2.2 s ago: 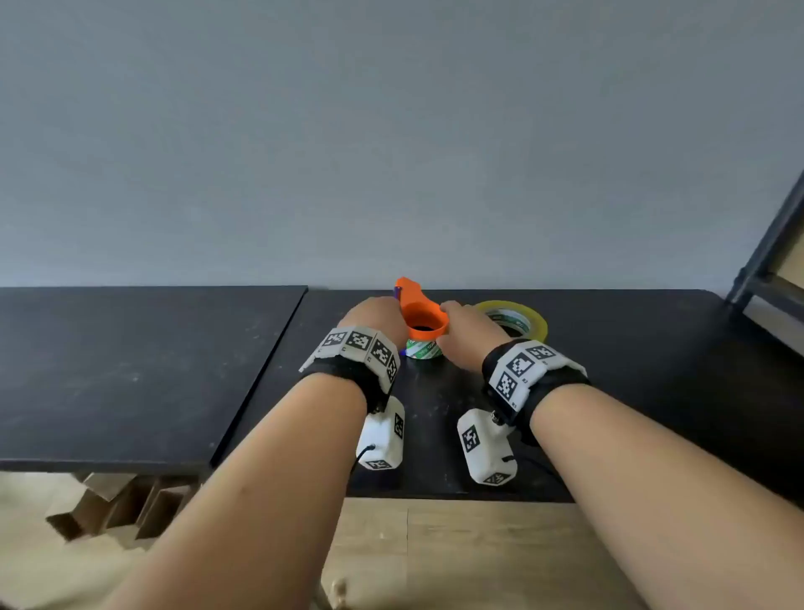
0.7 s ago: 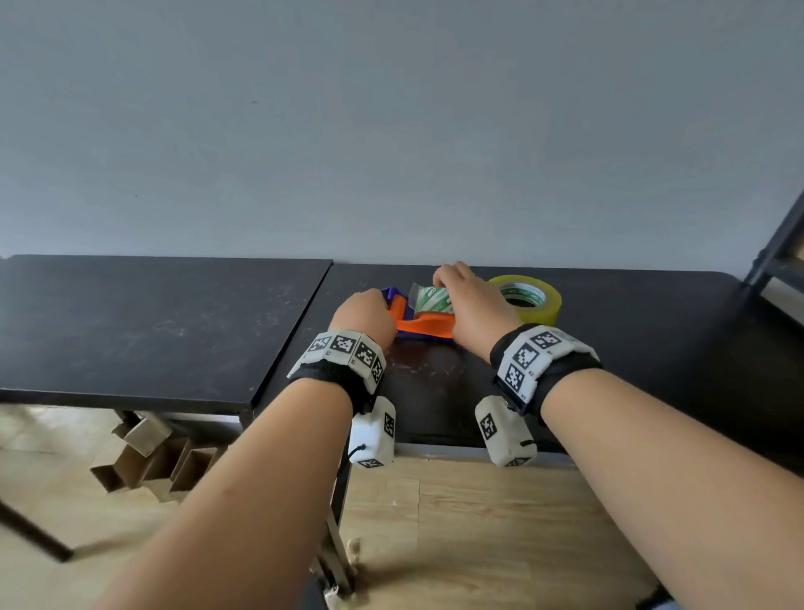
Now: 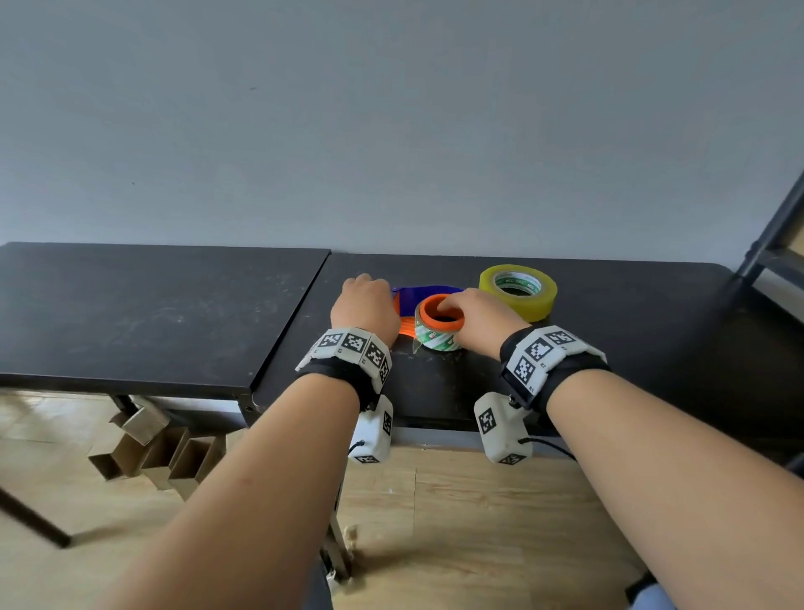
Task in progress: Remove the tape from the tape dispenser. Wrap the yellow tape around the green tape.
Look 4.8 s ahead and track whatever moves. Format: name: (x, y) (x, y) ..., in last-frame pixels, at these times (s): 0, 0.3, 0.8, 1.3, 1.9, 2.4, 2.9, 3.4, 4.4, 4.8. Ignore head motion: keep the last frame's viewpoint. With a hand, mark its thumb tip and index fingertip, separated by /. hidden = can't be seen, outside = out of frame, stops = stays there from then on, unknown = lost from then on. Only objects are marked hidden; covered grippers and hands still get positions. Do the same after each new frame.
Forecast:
orange and blue tape dispenser: (418, 306) (425, 304) (432, 304) (431, 299) (492, 312) stops
green and white tape roll: (436, 333) (431, 336) (431, 341) (431, 341) (431, 341) (428, 317) (517, 275) (643, 317) (657, 327) (657, 327)
left hand: (384, 304)/(384, 299) (392, 309)/(395, 298) (416, 296)/(401, 309) (401, 312)/(420, 297) (388, 310)/(382, 309) (394, 298)/(390, 313) (475, 270)/(478, 278) (597, 308)/(597, 310) (461, 280)/(471, 271) (451, 285)/(463, 270)
right hand: (447, 331)/(436, 313) (431, 341)/(441, 317) (457, 299)/(449, 294) (470, 303)/(461, 289) (472, 303)/(472, 315) (463, 306)/(459, 315) (542, 272)/(541, 292) (673, 322)/(664, 328) (511, 291)/(516, 279) (509, 308)/(510, 308)

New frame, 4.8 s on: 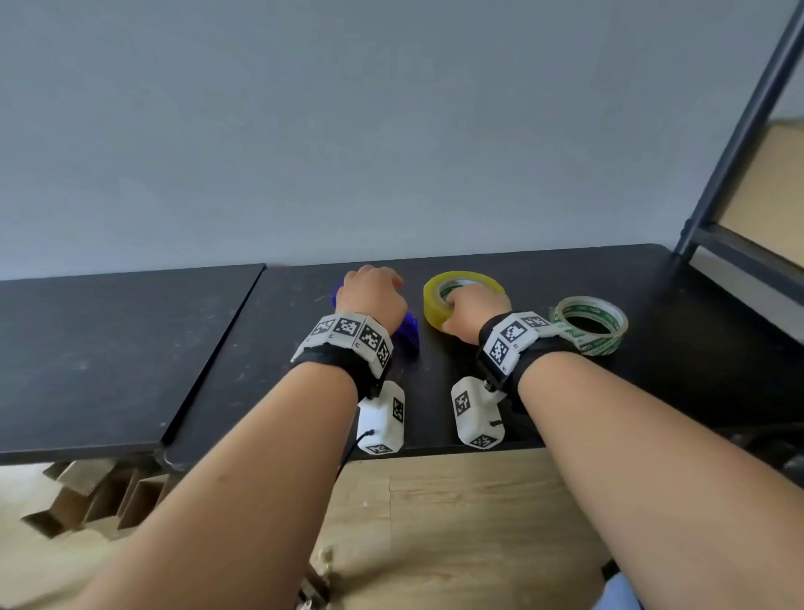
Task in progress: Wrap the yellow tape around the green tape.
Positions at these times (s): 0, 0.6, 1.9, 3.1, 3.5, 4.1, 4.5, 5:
yellow tape roll: (461, 297) (479, 314) (485, 315) (489, 314) (493, 317) (490, 312) (492, 312) (496, 314)
left hand: (384, 297)/(398, 279) (437, 292)/(438, 278) (475, 273)/(464, 256) (494, 287)/(478, 256) (481, 275)/(478, 264) (493, 278)/(487, 249) (495, 273)/(487, 249) (501, 272)/(491, 249)
right hand: (450, 315)/(452, 314) (480, 292)/(488, 309) (503, 310)/(498, 322) (508, 300)/(495, 312) (508, 318)/(496, 319) (506, 309)/(491, 305) (511, 326)/(484, 309) (515, 310)/(518, 313)

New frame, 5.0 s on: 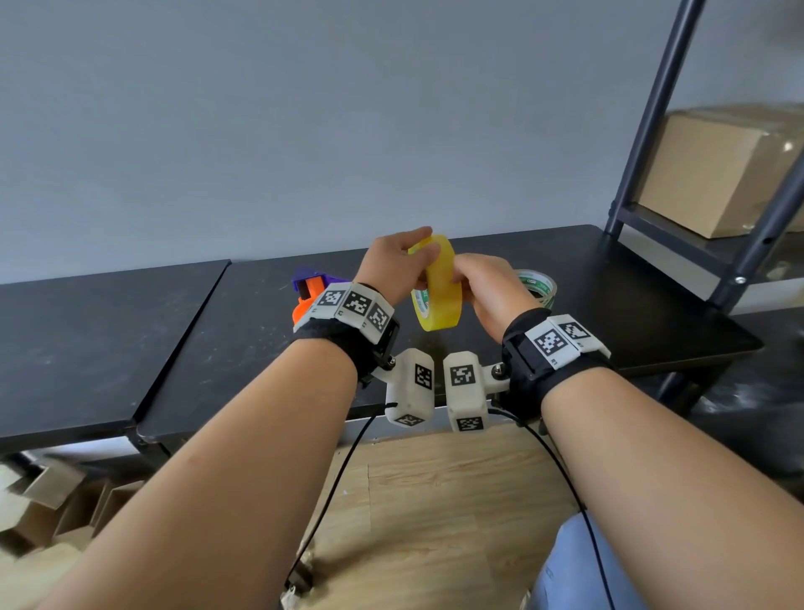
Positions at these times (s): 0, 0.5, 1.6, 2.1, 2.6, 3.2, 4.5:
left hand: (436, 244)/(429, 226) (423, 239)/(415, 228) (418, 237)/(406, 227) (416, 230)/(410, 221) (417, 236)/(405, 226) (411, 232)/(403, 227) (421, 240)/(416, 229)
right hand: (449, 276)/(451, 278) (445, 281)/(437, 283) (441, 268)/(437, 278) (441, 275)/(418, 259) (446, 278)/(423, 260) (447, 278)/(428, 267) (446, 269)/(431, 272)

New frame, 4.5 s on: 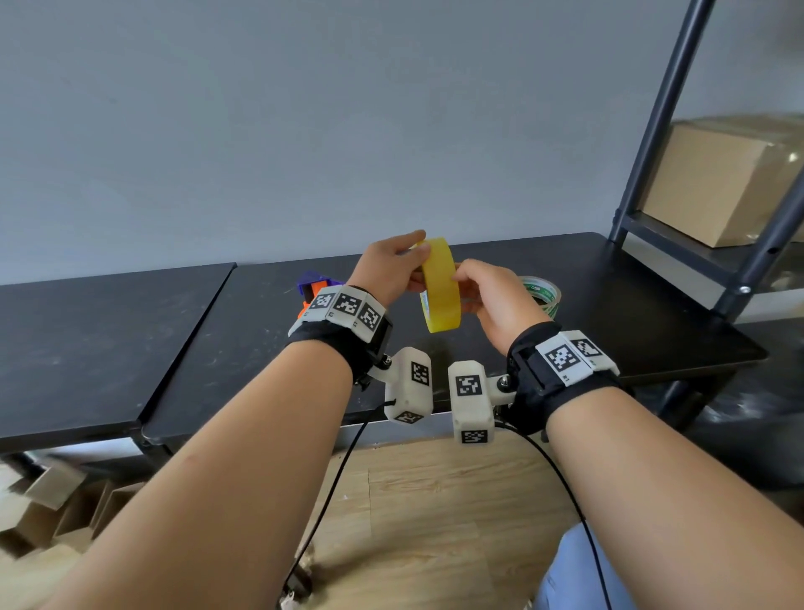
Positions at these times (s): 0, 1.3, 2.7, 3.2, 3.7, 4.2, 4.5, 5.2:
left hand: (427, 246)/(422, 235) (434, 247)/(421, 236) (425, 236)/(420, 241) (436, 242)/(411, 236) (428, 234)/(412, 240) (417, 243)/(420, 256) (409, 242)/(421, 253) (425, 245)/(429, 256)
right hand: (451, 275)/(437, 278) (439, 264)/(429, 265) (450, 288)/(437, 269) (463, 292)/(444, 271) (450, 260)/(442, 268) (442, 277)/(432, 265) (440, 300)/(430, 267) (442, 256)/(432, 255)

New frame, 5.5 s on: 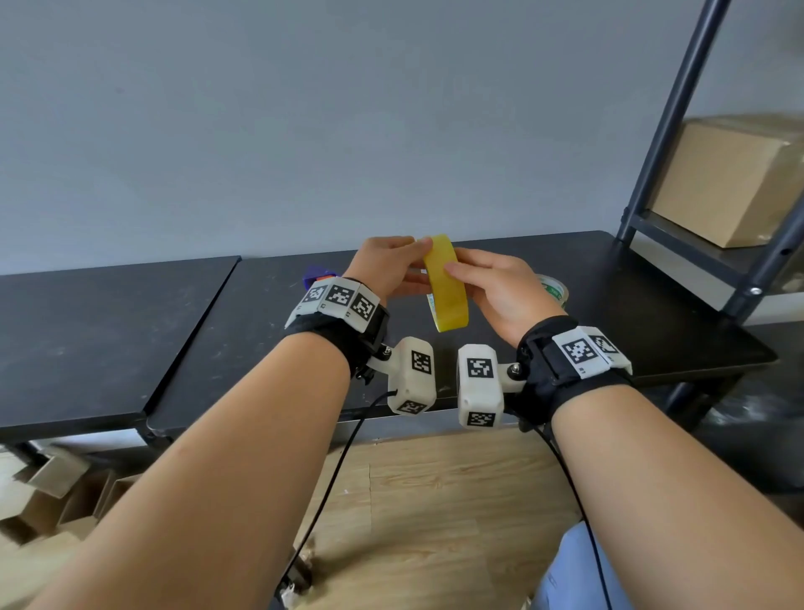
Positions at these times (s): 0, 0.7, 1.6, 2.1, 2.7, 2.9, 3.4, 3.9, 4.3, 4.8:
yellow tape roll: (446, 283) (448, 286) (451, 273) (449, 256) (458, 256) (457, 255) (452, 258) (445, 256) (443, 249) (444, 256)
left hand: (428, 241)/(432, 255) (438, 241)/(441, 255) (444, 238)/(446, 237) (446, 247)/(429, 226) (454, 249)/(438, 227) (452, 246)/(440, 226) (438, 237)/(437, 233) (427, 226)/(420, 229) (440, 215)/(428, 219) (447, 239)/(426, 224)
right hand: (447, 267)/(438, 252) (456, 251)/(449, 249) (450, 255)/(456, 245) (466, 253)/(452, 247) (475, 252)/(465, 259) (475, 263)/(459, 261) (464, 267)/(451, 260) (466, 270)/(454, 264) (464, 271)/(446, 247) (464, 263)/(447, 252)

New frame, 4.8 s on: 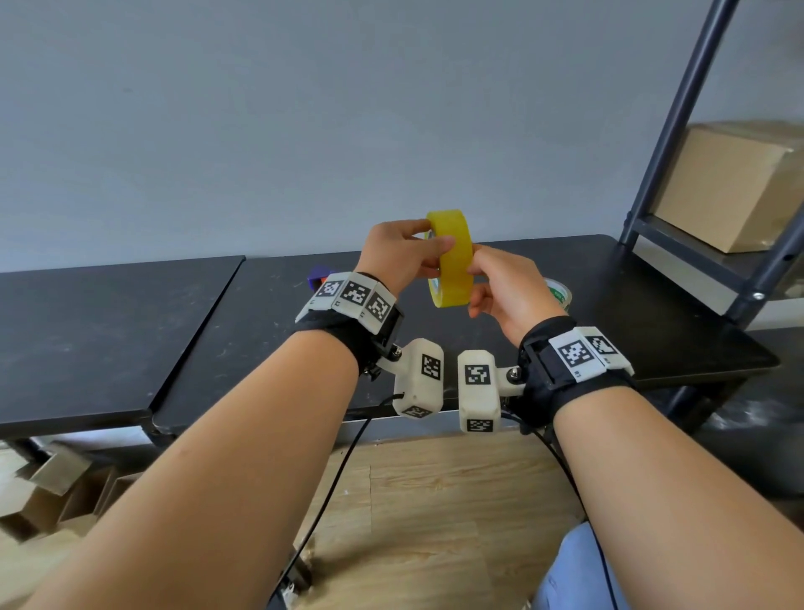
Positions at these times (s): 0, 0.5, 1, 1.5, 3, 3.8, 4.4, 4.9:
yellow tape roll: (450, 258) (443, 257) (443, 261) (443, 264) (444, 269) (441, 270) stops
left hand: (453, 240)/(432, 226) (436, 226)/(430, 233) (423, 220)/(420, 234) (447, 245)/(441, 242) (442, 245)/(441, 249) (435, 237)/(423, 239) stops
right hand: (469, 264)/(453, 253) (461, 260)/(451, 265) (462, 275)/(447, 265) (463, 258)/(450, 264) (461, 260)/(456, 271) (460, 273)/(452, 275) (452, 272)/(448, 278) (453, 273)/(449, 278)

